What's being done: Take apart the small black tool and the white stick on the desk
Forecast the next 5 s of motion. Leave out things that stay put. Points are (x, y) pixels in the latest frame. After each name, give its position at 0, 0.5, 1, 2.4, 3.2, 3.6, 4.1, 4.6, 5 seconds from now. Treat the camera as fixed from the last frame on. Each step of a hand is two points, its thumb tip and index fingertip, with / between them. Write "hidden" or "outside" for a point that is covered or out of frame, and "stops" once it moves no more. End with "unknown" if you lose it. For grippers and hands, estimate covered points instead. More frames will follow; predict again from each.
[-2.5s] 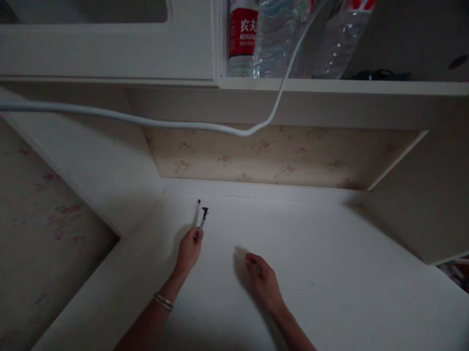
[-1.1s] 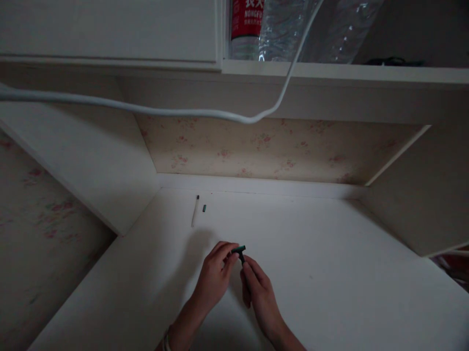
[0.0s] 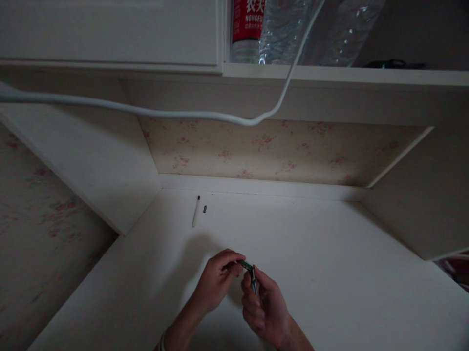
black and silver razor handle: (254, 285) (256, 291) (257, 297) (255, 292) (256, 260) (255, 225) (251, 211) stops
green razor cartridge: (245, 265) (248, 272) (248, 279) (242, 266) (229, 257) (222, 264) stops
left hand: (241, 265)/(248, 261) (244, 270)/(249, 273) (246, 275)/(249, 286) (240, 274)/(248, 259) (228, 265)/(230, 251) (228, 268)/(222, 256) (219, 264)/(221, 257) (216, 262)/(215, 256) (215, 263)/(217, 259)
right hand: (252, 268)/(246, 280) (253, 273)/(248, 287) (252, 279)/(249, 298) (251, 271)/(245, 289) (253, 254)/(246, 254) (252, 227)/(252, 219) (249, 213)/(252, 211) stops

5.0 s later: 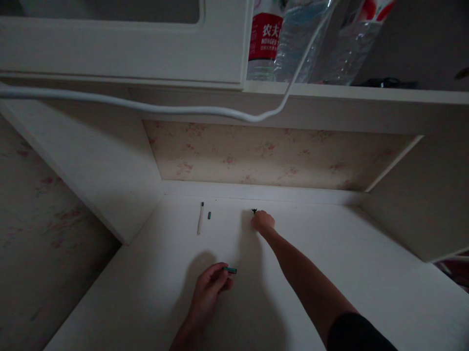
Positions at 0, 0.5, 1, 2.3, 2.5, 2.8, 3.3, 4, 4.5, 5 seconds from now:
white toothbrush with dark bristles: (200, 218) (200, 218) (200, 218) (217, 250) (235, 247) (252, 257) (263, 267) (250, 292) (245, 289) (240, 290)
right hand: (253, 219)/(257, 216) (254, 219)/(257, 217) (252, 217)/(255, 214) (231, 261)/(226, 248) (247, 264)/(242, 254) (266, 285)/(259, 268) (266, 295)/(260, 273) (254, 287)/(246, 289) (248, 298)/(242, 308) (242, 298)/(239, 308)

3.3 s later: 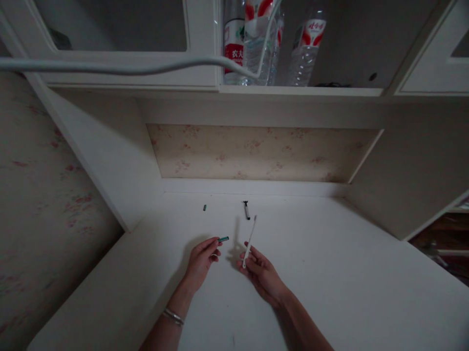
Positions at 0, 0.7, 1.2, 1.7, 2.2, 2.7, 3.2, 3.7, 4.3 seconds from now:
green razor cartridge: (224, 239) (221, 236) (219, 237) (222, 238) (207, 248) (193, 256) (202, 248) (218, 242) (217, 239)
white toothbrush with dark bristles: (249, 243) (236, 259) (230, 255) (226, 257) (230, 253) (238, 247) (236, 249) (231, 251) (228, 254)
left hand: (218, 244)/(219, 240) (215, 240)/(216, 237) (215, 240)/(215, 238) (216, 242)/(216, 240) (212, 239)/(213, 238) (187, 257)/(196, 246) (197, 249)/(202, 250) (214, 244)/(217, 245) (214, 243)/(216, 241)
right hand: (249, 259)/(246, 245) (239, 253)/(234, 258) (233, 260)/(229, 272) (229, 261)/(227, 273) (234, 256)/(232, 268) (241, 249)/(237, 258) (238, 251)/(234, 260) (235, 255)/(229, 261) (233, 258)/(228, 265)

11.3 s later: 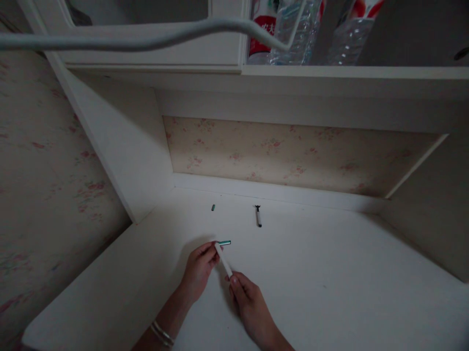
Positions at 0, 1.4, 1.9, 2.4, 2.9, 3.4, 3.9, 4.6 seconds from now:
green razor cartridge: (224, 243) (223, 242) (226, 243) (227, 244) (227, 247) (229, 250) (252, 233) (312, 225)
white toothbrush with dark bristles: (229, 273) (245, 261) (297, 229) (303, 227) stops
left hand: (219, 246)/(222, 246) (217, 245)/(218, 245) (219, 245)/(221, 243) (219, 246)/(221, 244) (221, 247)/(223, 246) (222, 248)/(226, 248) (224, 247)/(227, 250) (230, 253)/(231, 265)
right hand: (233, 276)/(227, 288) (245, 267)/(239, 265) (298, 230)/(293, 232) (301, 228)/(307, 231) (299, 225)/(300, 223) (237, 254)/(229, 248) (257, 236)/(254, 237) (313, 226)/(315, 230)

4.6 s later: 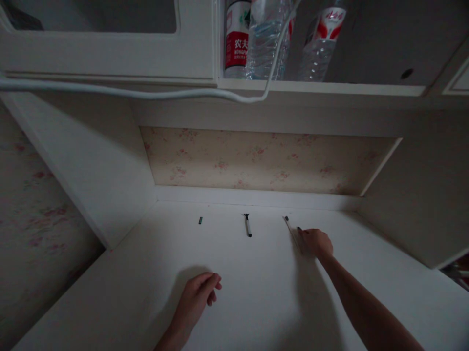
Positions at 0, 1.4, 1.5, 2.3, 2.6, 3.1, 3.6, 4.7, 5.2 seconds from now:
black and silver razor handle: (248, 225) (248, 225) (248, 225) (248, 219) (247, 238) (245, 276) (241, 288) (240, 289) (242, 295)
green razor cartridge: (200, 220) (201, 219) (200, 219) (223, 249) (221, 252) (223, 256) (225, 259) (231, 265) (229, 268)
left hand: (219, 275)/(221, 287) (200, 223)/(204, 217) (201, 223)/(205, 217) (217, 252)/(220, 246) (215, 253)/(219, 247) (216, 258)/(221, 251) (218, 260)/(224, 252) (226, 270)/(230, 260) (227, 273)/(232, 263)
right hand: (300, 231)/(302, 234) (262, 250)/(259, 257) (262, 250)/(259, 257) (246, 222)/(248, 221) (247, 232)/(245, 229) (243, 262)/(238, 270) (240, 270)/(236, 286) (237, 274)/(231, 285) (237, 273)/(230, 288)

